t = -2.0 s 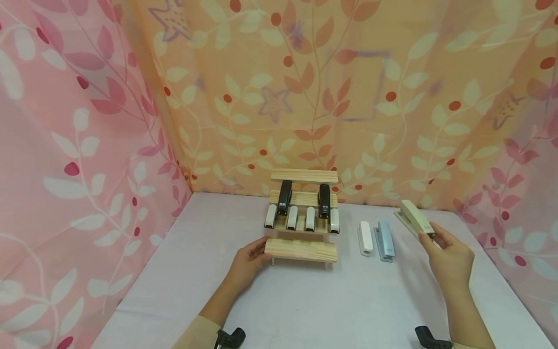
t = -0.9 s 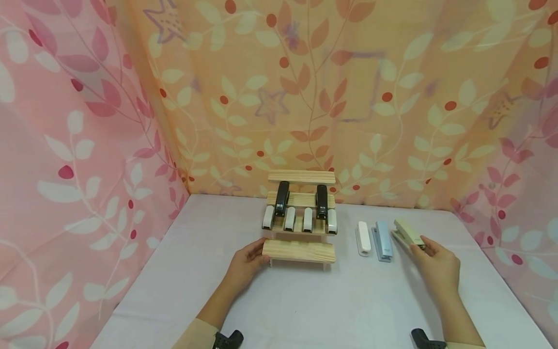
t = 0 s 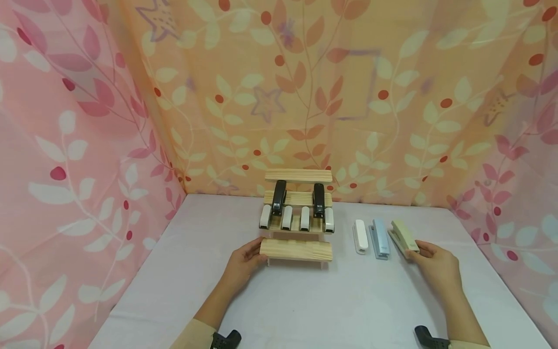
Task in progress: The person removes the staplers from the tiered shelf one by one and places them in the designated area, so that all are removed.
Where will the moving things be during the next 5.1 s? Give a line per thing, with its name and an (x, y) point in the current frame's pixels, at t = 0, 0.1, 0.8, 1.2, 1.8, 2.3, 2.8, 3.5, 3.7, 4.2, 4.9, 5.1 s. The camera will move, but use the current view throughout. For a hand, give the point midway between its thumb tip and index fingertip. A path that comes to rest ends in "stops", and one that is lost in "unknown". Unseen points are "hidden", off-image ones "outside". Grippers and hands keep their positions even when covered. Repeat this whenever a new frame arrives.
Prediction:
right hand: (412, 248) (411, 249) (405, 255) (405, 256) (409, 237) (376, 216) (337, 206) (316, 204) (315, 204) (314, 205) (324, 200) (332, 197)

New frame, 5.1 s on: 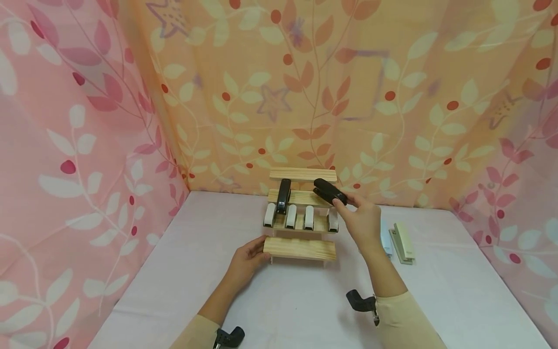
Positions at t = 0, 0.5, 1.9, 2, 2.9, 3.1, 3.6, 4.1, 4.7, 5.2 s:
black stapler: (330, 192) (356, 199) (428, 228) (431, 230) (434, 242) (431, 242) (425, 243) (422, 244) stops
right hand: (337, 197) (367, 204) (441, 233) (444, 235) (445, 246) (441, 247) (433, 253) (430, 259) (430, 259) (419, 244)

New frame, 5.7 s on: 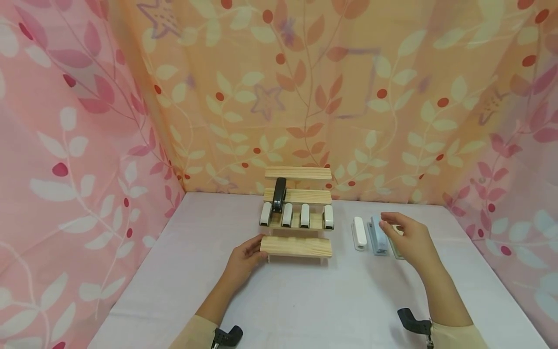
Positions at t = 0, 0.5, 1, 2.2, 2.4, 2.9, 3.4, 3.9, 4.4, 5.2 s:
black stapler: (279, 194) (279, 194) (279, 194) (280, 194) (282, 194) (285, 192) (289, 190) (303, 188) (322, 188) (369, 192)
right hand: (381, 220) (336, 205) (298, 203) (277, 197) (278, 198) (287, 198) (294, 193) (309, 191) (331, 193) (382, 201)

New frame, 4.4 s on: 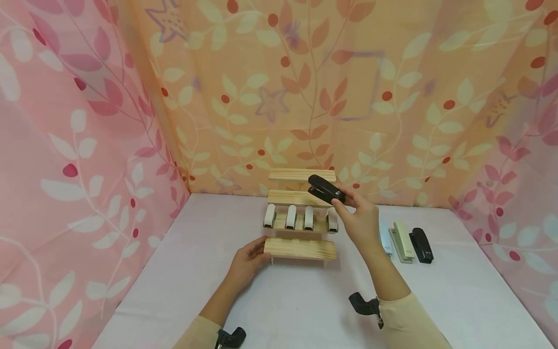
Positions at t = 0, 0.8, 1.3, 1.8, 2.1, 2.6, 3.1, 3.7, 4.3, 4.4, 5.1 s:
black stapler: (326, 190) (374, 194) (403, 205) (426, 211) (440, 214) (450, 222) (450, 231) (444, 239) (443, 241) stops
right hand: (335, 195) (387, 203) (417, 212) (441, 218) (455, 221) (465, 228) (464, 237) (456, 244) (455, 248) (454, 250) (450, 255)

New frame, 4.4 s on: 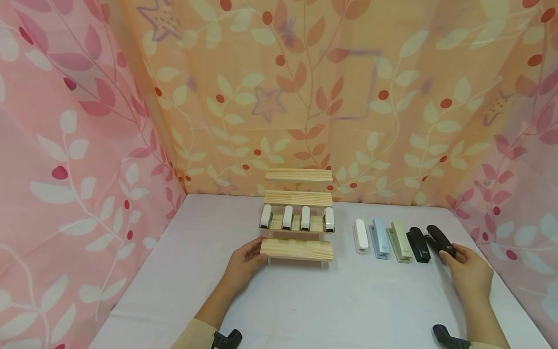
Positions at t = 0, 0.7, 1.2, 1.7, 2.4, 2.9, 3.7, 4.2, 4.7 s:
right hand: (452, 249) (448, 255) (447, 256) (452, 243) (409, 219) (364, 215) (330, 221) stops

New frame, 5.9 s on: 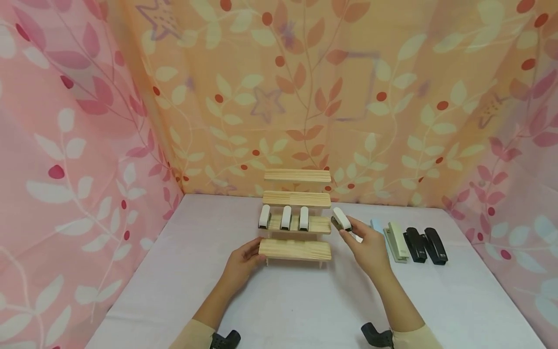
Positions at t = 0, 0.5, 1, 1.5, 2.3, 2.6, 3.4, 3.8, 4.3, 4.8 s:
small white stapler: (341, 220) (363, 233) (371, 248) (368, 256) (367, 261) (366, 262) (364, 264) stops
right hand: (343, 225) (367, 240) (374, 253) (373, 260) (371, 265) (369, 267) (365, 273) (364, 276) (371, 264) (370, 244)

